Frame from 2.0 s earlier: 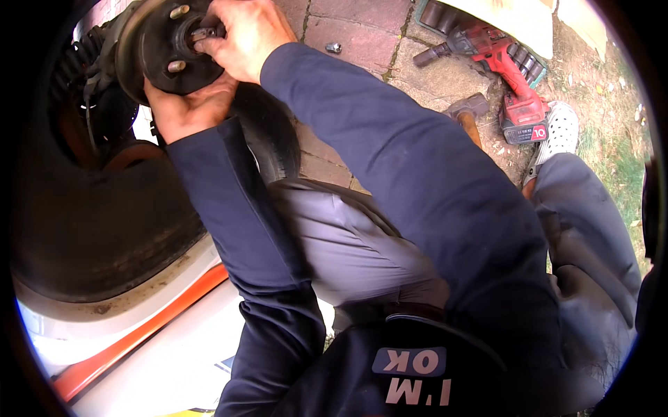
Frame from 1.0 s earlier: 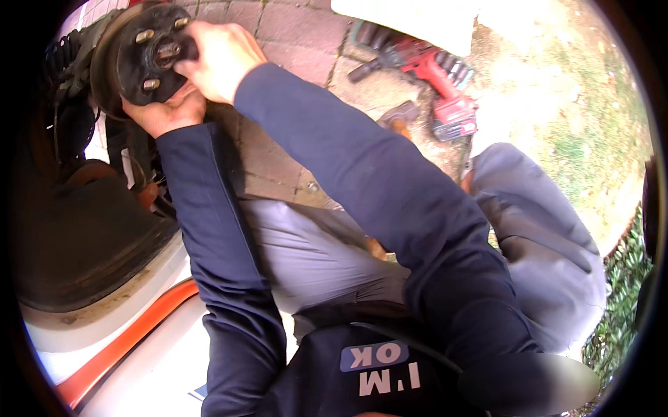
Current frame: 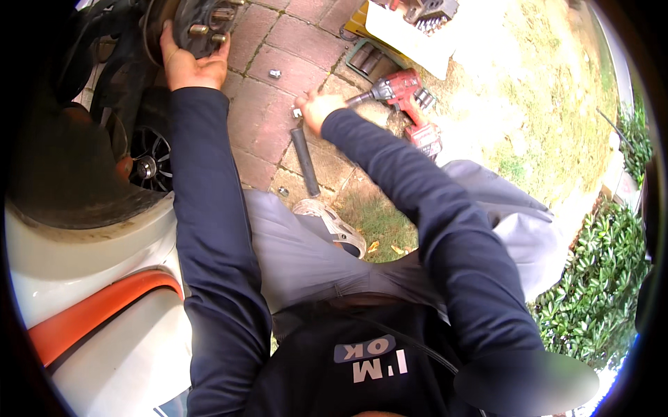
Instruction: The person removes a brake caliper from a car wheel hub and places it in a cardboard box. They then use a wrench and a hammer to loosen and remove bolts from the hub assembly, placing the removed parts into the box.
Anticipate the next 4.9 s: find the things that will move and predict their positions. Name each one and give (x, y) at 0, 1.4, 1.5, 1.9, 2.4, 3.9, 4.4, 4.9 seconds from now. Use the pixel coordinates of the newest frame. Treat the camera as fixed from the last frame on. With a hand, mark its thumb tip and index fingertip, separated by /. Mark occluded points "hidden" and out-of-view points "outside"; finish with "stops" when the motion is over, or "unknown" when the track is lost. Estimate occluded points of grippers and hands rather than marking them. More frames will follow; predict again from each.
steel castle nut: (297, 113) hidden hidden hidden hidden hidden hidden (228, 17)
left hand: (171, 21)/(190, 15) (173, 23)/(193, 14) (166, 30)/(187, 20) (162, 70)/(182, 75) (375, 38)/(352, 24) (299, 306)/(280, 296) (315, 324)/(283, 310) (351, 330)/(306, 321)
right hand: (312, 109)/(308, 102) (318, 24)/(311, 31) outside (405, 0)/outside outside (351, 30)/(351, 25) (289, 9)/(306, 8) (224, 22)/(239, 12)

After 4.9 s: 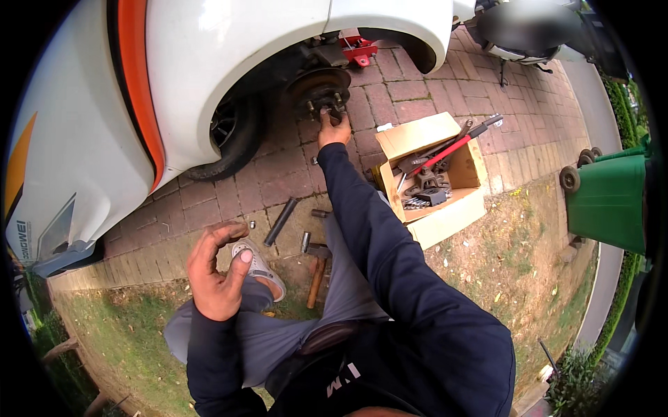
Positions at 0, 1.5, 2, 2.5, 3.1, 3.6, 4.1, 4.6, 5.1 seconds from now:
left hand: (249, 251)/(239, 230) (272, 252)/(263, 232) (272, 254)/(262, 234) (264, 257)/(257, 236) (268, 263)/(257, 241) (270, 268)/(260, 245) stops
right hand: (324, 111)/(335, 112) (320, 113)/(335, 113) (318, 114)/(339, 112) (317, 110)/(331, 113) (325, 114)/(339, 112) (331, 111)/(336, 112) (335, 106)/(329, 112) (342, 106)/(325, 116) (332, 108)/(325, 117)

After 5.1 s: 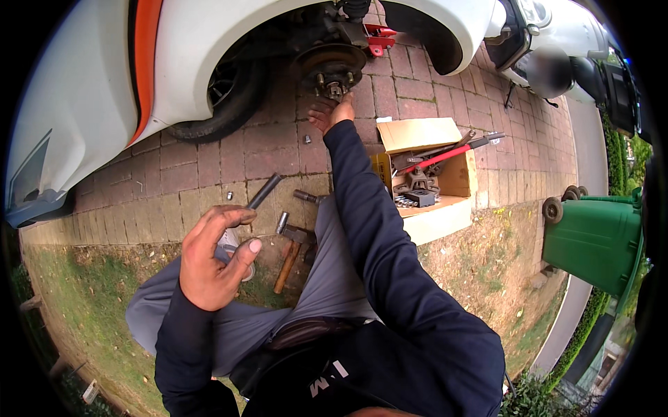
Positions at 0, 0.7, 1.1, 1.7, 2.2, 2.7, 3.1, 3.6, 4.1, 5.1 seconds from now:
left hand: (252, 243)/(245, 217) (253, 240)/(246, 216) (260, 245)/(251, 220) (316, 144)/(305, 115) (332, 35)/(317, 37) (317, 26)/(304, 39) (313, 25)/(298, 35) stops
right hand: (335, 89)/(325, 99) (342, 90)/(326, 94) (342, 90)/(327, 94) (341, 89)/(327, 96) (331, 96)/(334, 109) (317, 92)/(333, 96) (325, 88)/(311, 97) (330, 89)/(320, 99) (329, 89)/(315, 102) (331, 92)/(305, 97)

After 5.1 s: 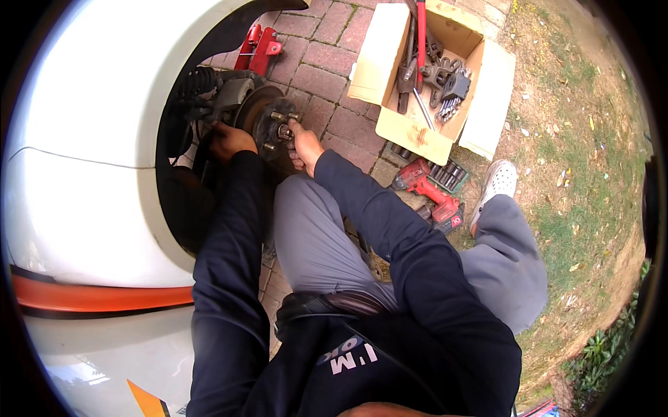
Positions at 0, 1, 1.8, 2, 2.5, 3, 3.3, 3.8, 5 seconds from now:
large steel adjustable wrench: (411, 33) (411, 33) (411, 33) (411, 33) (411, 33) (411, 33) (411, 33) (407, 25) (330, 162)
right hand: (293, 121)/(288, 147) (289, 125)/(294, 142) (284, 133)/(294, 134) (285, 131)/(298, 132) (286, 121)/(286, 142) (285, 127)/(291, 137) (297, 113)/(310, 119) (398, 5)/outside (314, 146)/(325, 160)

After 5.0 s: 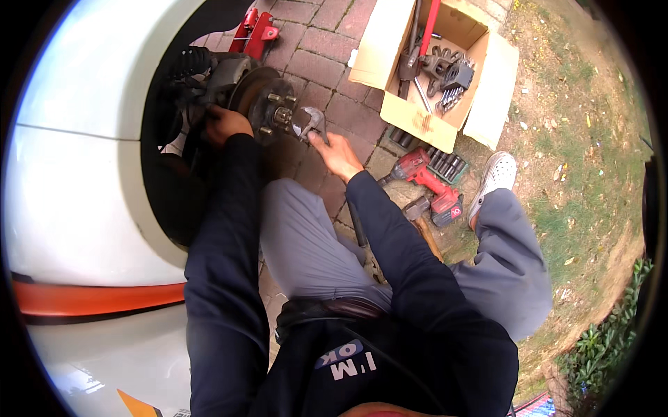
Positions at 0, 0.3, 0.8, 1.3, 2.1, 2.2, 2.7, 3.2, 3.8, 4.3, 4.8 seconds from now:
large steel adjustable wrench: (329, 148) (321, 144) (312, 146) (292, 174) (305, 162) (299, 170) (319, 151) (310, 165) (272, 180) (307, 151) (303, 162)
right hand: (312, 131)/(322, 147) (308, 128)/(312, 145) (300, 127)/(303, 150) (292, 127)/(285, 159) (295, 128)/(295, 156) (294, 129)/(291, 159) (306, 127)/(308, 152) (305, 136)/(300, 155) (287, 131)/(274, 159) (295, 130)/(301, 154) (293, 128)/(295, 157)

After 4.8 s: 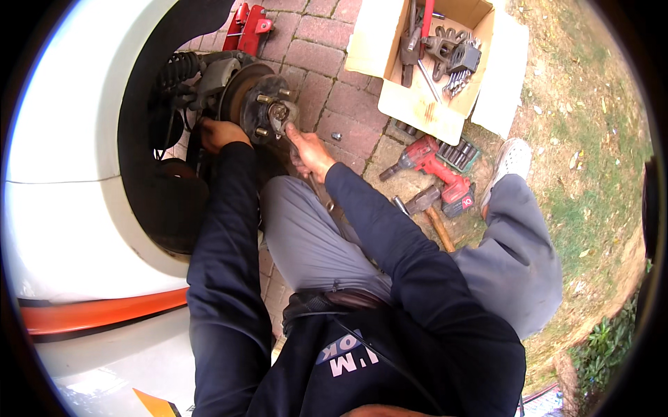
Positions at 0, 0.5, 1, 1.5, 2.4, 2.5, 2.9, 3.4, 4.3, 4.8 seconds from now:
large steel adjustable wrench: (303, 158) (308, 168) (317, 157) (307, 158) (307, 157) (312, 154) (305, 156) (287, 182) (304, 157) (266, 177)
right hand: (290, 124)/(295, 153) (297, 129)/(300, 160) (307, 131)/(304, 150) (292, 129)/(295, 151) (294, 131)/(296, 152) (297, 131)/(299, 150) (293, 126)/(294, 149) (290, 135)/(282, 165) (296, 128)/(295, 151) (282, 129)/(271, 152)

